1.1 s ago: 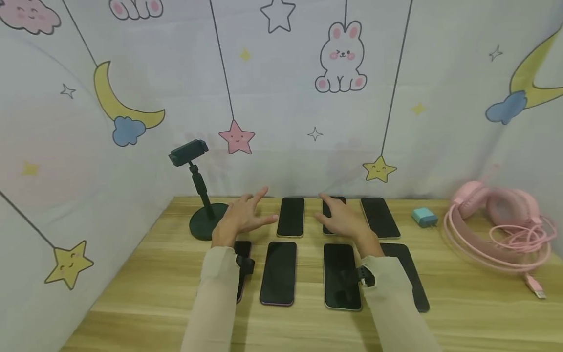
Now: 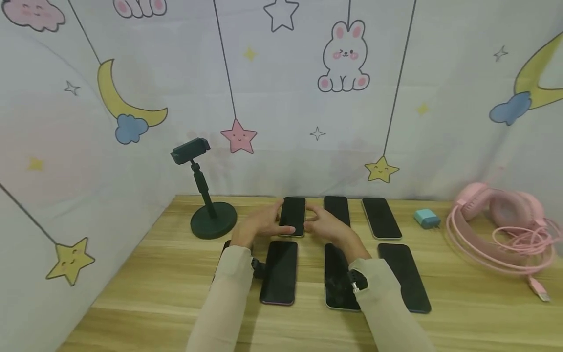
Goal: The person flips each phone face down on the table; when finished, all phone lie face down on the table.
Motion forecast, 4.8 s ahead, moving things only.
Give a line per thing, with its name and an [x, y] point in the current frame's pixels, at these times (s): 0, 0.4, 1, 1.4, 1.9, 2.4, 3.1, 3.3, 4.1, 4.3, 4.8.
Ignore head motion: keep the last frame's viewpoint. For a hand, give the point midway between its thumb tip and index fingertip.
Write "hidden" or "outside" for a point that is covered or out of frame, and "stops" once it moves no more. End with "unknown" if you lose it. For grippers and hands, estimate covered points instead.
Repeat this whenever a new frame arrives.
pale yellow phone: [292, 216] [293, 216] [292, 211] [291, 206] [291, 205] [286, 205] [283, 211] [285, 212] [289, 215] stops
left hand: [285, 213] [285, 216] [287, 215] [287, 212] [286, 210] [285, 210] [272, 217] [273, 220] [275, 227] [275, 225] [282, 220]

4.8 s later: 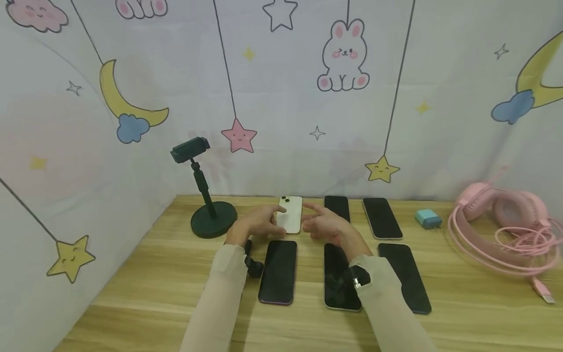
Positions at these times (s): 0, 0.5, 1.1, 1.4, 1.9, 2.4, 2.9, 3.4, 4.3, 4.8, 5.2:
left hand: [282, 220] [295, 218] [309, 217] [315, 218] [323, 221] [322, 223] [325, 225] [328, 224] [333, 215] [330, 211] [327, 211]
right hand: [299, 214] [308, 210] [331, 209] [337, 210] [342, 211] [343, 213] [344, 212] [347, 208] [338, 205] [329, 209] [328, 211]

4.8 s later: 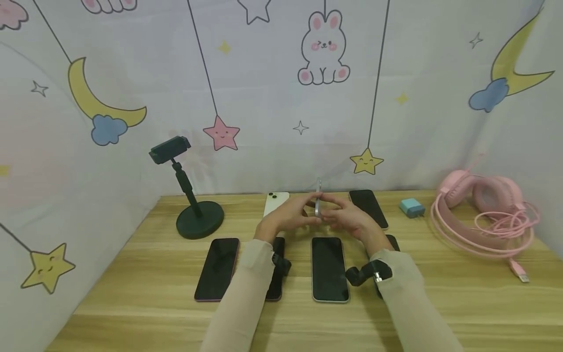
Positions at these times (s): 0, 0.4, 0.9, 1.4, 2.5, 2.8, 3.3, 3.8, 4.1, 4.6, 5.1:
left hand: [316, 206] [314, 206] [310, 209] [311, 214] [316, 217] [316, 218] [316, 218] [325, 221] [332, 221] [344, 222] [354, 220]
right hand: [315, 204] [315, 206] [315, 207] [322, 208] [326, 209] [326, 210] [334, 207] [346, 204] [349, 206] [361, 206] [369, 206]

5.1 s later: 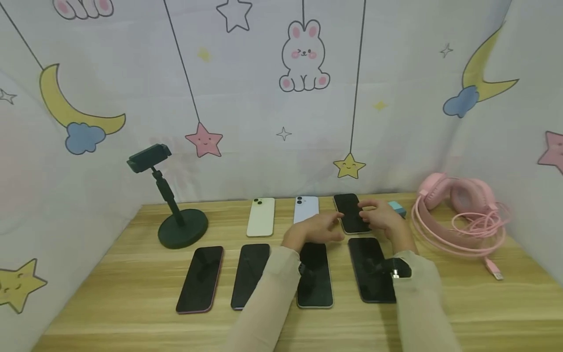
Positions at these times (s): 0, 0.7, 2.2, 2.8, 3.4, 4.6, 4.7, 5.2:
left hand: [338, 224] [343, 225] [344, 218] [340, 209] [334, 207] [338, 224] [338, 226] [340, 221]

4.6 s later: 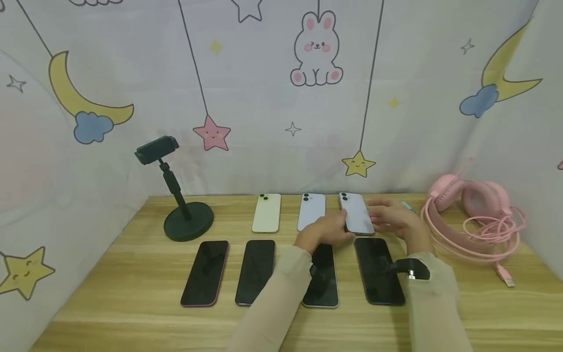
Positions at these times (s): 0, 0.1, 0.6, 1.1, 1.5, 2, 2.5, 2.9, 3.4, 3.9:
left hand: [345, 223] [345, 225] [347, 220] [347, 217] [339, 208] [307, 208] [261, 209] [244, 218] [217, 230] [205, 244]
right hand: [362, 207] [363, 207] [361, 206] [359, 204] [349, 199] [318, 202] [286, 212] [258, 220] [231, 235] [220, 247]

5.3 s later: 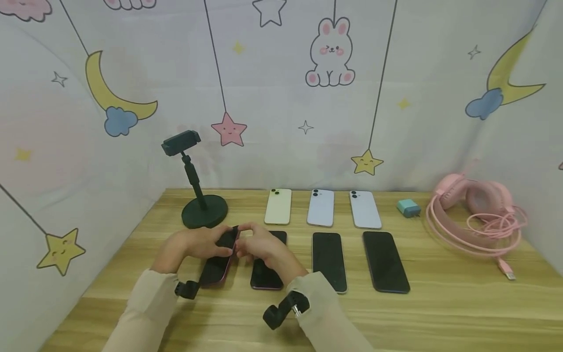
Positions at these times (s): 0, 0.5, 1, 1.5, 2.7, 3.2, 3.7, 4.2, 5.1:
left hand: [228, 240] [238, 233] [236, 226] [228, 228] [216, 233] [214, 238] [215, 238] [217, 238] [233, 242]
right hand: [234, 235] [235, 226] [231, 228] [233, 235] [231, 239] [231, 238] [232, 237] [232, 239] [252, 236]

